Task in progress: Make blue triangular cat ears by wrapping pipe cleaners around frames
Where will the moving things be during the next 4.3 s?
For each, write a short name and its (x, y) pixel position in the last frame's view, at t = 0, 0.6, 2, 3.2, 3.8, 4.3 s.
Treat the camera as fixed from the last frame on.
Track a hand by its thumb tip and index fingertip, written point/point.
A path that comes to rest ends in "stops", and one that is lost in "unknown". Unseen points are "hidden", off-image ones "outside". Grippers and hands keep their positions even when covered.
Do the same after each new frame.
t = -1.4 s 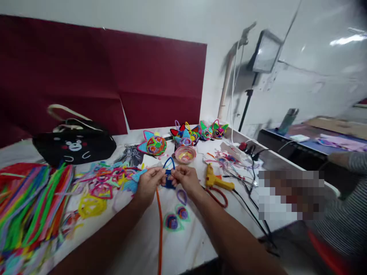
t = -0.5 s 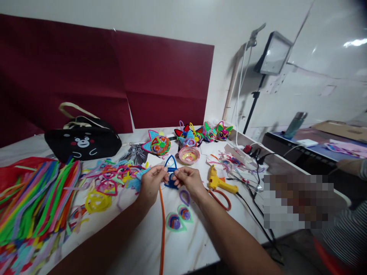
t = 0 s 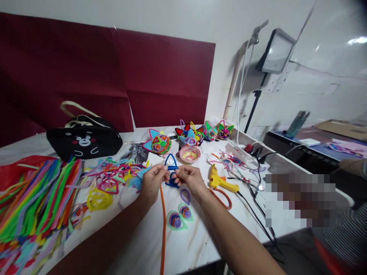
blue triangular pipe-cleaner ear frame: (171, 163) (171, 163) (168, 169) stops
left hand: (169, 167)/(168, 170) (170, 168)/(169, 172) (167, 173)/(166, 179) (168, 175)/(165, 179) stops

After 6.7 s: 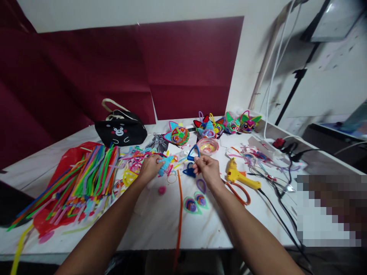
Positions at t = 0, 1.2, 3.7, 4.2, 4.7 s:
blue triangular pipe-cleaner ear frame: (194, 154) (204, 148) (196, 154) stops
left hand: (164, 162)/(163, 161) (189, 168)/(187, 168) unknown
right hand: (194, 156)/(196, 164) (204, 151)/(206, 158) (196, 157)/(200, 165) stops

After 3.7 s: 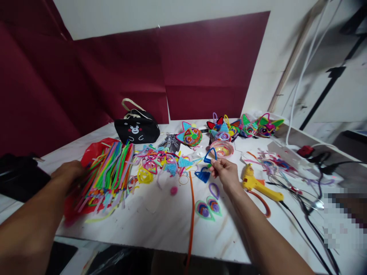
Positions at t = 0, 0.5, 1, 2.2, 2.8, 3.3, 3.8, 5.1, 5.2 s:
blue triangular pipe-cleaner ear frame: (210, 157) (210, 157) (209, 156) (203, 159) (200, 160) (198, 159) (198, 160) (203, 158) (203, 158)
long blue pipe cleaner: hidden hidden (131, 119) (193, 176) (193, 178) (190, 178) (190, 179) (190, 174) (190, 174)
right hand: (211, 159)/(214, 168) (210, 159)/(213, 167) (210, 158)/(212, 167) (204, 162)/(206, 167) (204, 162)/(205, 168) (204, 164)/(204, 166) (204, 164)/(204, 166) (208, 162)/(208, 164) (208, 162)/(208, 164)

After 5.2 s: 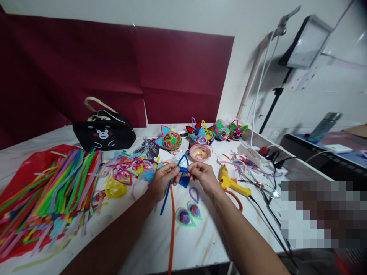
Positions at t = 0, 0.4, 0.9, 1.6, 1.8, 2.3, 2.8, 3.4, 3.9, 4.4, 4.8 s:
blue triangular pipe-cleaner ear frame: (183, 164) (182, 165) (181, 166) (192, 175) (186, 167) (175, 159) (178, 160) (183, 166) stops
long blue pipe cleaner: (170, 182) (170, 181) (172, 182) (178, 187) (190, 169) (201, 174) (220, 156) (215, 158) (215, 159) (212, 164) (215, 166)
left hand: (179, 169)/(179, 170) (179, 167)/(178, 173) (181, 170)/(180, 173) (188, 178)/(188, 182) (182, 171)/(183, 172) (173, 164)/(172, 164) (176, 166)/(174, 165) (180, 169)/(177, 167) stops
right hand: (188, 167)/(188, 170) (187, 167)/(188, 170) (188, 167)/(188, 169) (189, 166)/(189, 172) (201, 157)/(201, 163) (208, 157)/(208, 152) (202, 157)/(197, 159) (196, 160)/(193, 161) (196, 160)/(192, 162) (188, 168)/(189, 164) (189, 167)/(191, 165)

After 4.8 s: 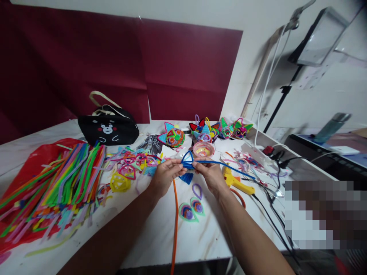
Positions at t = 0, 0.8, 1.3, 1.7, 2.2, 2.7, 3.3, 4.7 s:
left hand: (184, 166)/(181, 162) (184, 165)/(182, 164) (182, 164)/(179, 162) (184, 165)/(180, 163) (186, 167)/(186, 168) (186, 166)/(185, 168) (186, 166)/(186, 171) (188, 169)/(187, 175)

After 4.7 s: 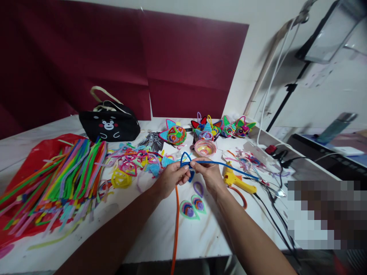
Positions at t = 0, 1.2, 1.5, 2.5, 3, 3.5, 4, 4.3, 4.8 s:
long blue pipe cleaner: (223, 163) (223, 165) (223, 165) (224, 168) (223, 166) (222, 166) (222, 167) (222, 171) (223, 179)
left hand: (190, 167)/(189, 173) (189, 165)/(186, 163) (189, 165)/(187, 166) (188, 163)/(187, 165) (189, 165)/(187, 163) (188, 163)/(185, 165) stops

